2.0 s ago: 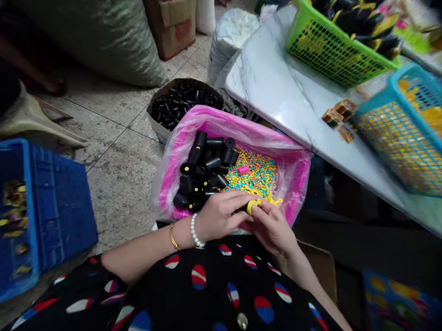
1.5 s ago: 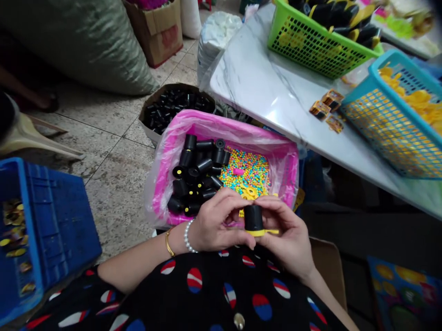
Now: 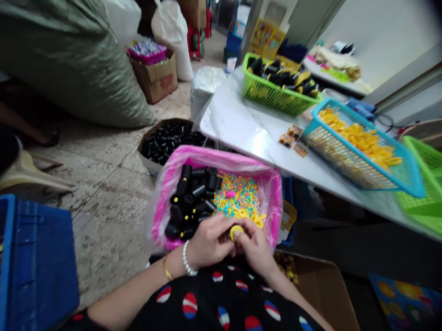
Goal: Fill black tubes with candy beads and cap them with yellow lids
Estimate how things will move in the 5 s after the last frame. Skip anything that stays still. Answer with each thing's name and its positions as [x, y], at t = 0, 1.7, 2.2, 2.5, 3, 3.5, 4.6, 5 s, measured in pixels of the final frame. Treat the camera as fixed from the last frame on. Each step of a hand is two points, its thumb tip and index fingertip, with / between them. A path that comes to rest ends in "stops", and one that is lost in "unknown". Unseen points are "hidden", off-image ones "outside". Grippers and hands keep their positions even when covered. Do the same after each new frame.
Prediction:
black plastic tube: hidden hidden hidden hidden [226, 207] [232, 196] [232, 200] [230, 203]

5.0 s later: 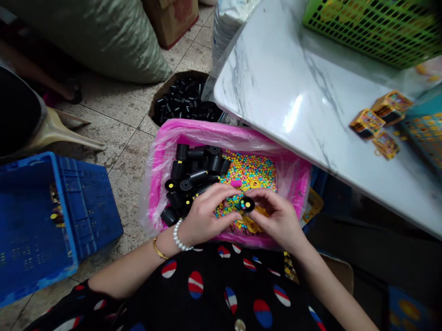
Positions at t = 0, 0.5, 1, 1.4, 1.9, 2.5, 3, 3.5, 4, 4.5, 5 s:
black plastic tube: [247, 204] [234, 202] [234, 205] [233, 210] [229, 219] [227, 217] [231, 221] [236, 226] [238, 217] outside hidden
yellow lid with tab: hidden hidden hidden [243, 216] [237, 220] [235, 215] [241, 227] [242, 230] [247, 219] outside hidden
left hand: [240, 215]/[244, 196] [238, 215]/[240, 195] [239, 216]/[239, 197] [239, 220]/[243, 202] [236, 224]/[245, 210] [240, 230]/[241, 201] [240, 221]/[252, 217] [247, 253]/[254, 221] [248, 249]/[256, 215] unknown
right hand: [250, 211]/[247, 199] [251, 189]/[250, 187] [254, 189]/[253, 186] [246, 213]/[247, 203] [235, 214]/[228, 205] [237, 215]/[229, 214] [226, 231]/[230, 234] [261, 222]/[240, 222] [242, 221]/[230, 223] outside unknown

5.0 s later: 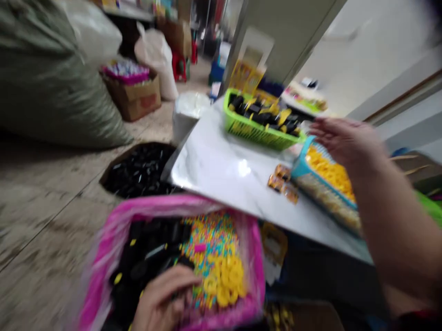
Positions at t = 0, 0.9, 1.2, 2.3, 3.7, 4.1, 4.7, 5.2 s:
black plastic tube: hidden [211, 271] [207, 281] [206, 309] [207, 312] [213, 312] [210, 309] [211, 308]
left hand: [174, 319]/[197, 290] [187, 311]/[192, 289] [191, 308]/[195, 294] [217, 328]/[211, 297] [216, 324]/[216, 298] [218, 329]/[220, 299] [217, 323]/[217, 297] [221, 324]/[219, 297]
right hand: [322, 129]/[312, 129] [210, 283]/[203, 264] [213, 287]/[206, 273] [221, 302]/[220, 296] [234, 296]/[238, 287] [236, 299]/[240, 288] [238, 295]/[242, 286] [239, 293]/[243, 287]

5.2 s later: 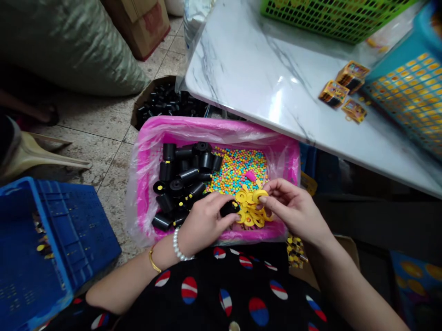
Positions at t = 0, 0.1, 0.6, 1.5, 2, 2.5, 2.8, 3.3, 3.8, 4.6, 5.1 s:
black plastic tube: [231, 208] [231, 209] [229, 207] [227, 211] [233, 213] [240, 209] [236, 209] [232, 213] [229, 214] [237, 219] [236, 232]
yellow lid with tab: [260, 197] [260, 197] [260, 197] [261, 195] [263, 192] [264, 196] [244, 210] [240, 213] [233, 221] [245, 218] [244, 232]
left hand: [239, 218]/[238, 202] [238, 217]/[237, 201] [237, 217]/[237, 201] [235, 214]/[236, 208] [244, 221]/[235, 206] [242, 218]/[247, 203] [238, 215]/[248, 202] [236, 217]/[246, 206] [245, 242]/[244, 196] [246, 229]/[255, 207] [244, 241]/[249, 224]
right hand: [259, 198]/[263, 195] [259, 197]/[263, 195] [259, 198]/[262, 195] [261, 196]/[263, 196] [263, 192]/[264, 192] [265, 197]/[264, 194] [248, 209]/[245, 197] [236, 214]/[234, 199] [232, 229]/[232, 202] [245, 216]/[244, 206] [243, 232]/[237, 233]

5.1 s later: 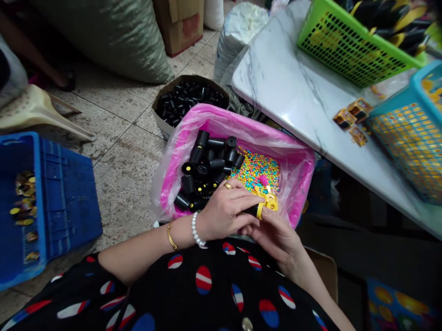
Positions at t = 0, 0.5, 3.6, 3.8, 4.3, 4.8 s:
left hand: [260, 218]/[266, 205] [263, 223]/[269, 198] [235, 174]/[240, 156] [231, 171]/[235, 154] [236, 179]/[234, 162] [237, 183]/[237, 167]

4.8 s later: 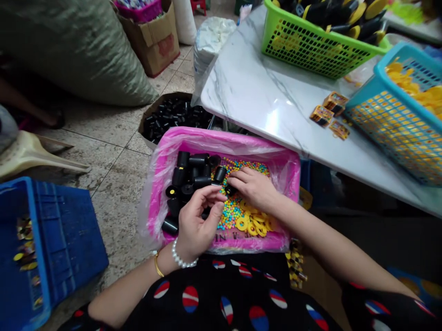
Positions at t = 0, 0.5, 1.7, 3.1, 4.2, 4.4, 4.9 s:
black plastic tube: [231, 188] [238, 190] [237, 212] [234, 211] [233, 220] [234, 220] [236, 233]
yellow lid with tab: hidden hidden hidden [249, 211] [242, 219] [240, 221] [244, 233]
left hand: [222, 205]/[220, 188] [226, 204]/[228, 194] [239, 221]/[241, 205] [235, 221]/[239, 204] [234, 225]/[246, 211] [235, 226]/[247, 213] [239, 239]/[252, 224]
right hand: [236, 189]/[227, 185] [242, 195]/[231, 189] [245, 217]/[243, 214] [251, 211]/[251, 209] [240, 219]/[227, 218] [236, 221]/[227, 222] [246, 230]/[228, 222]

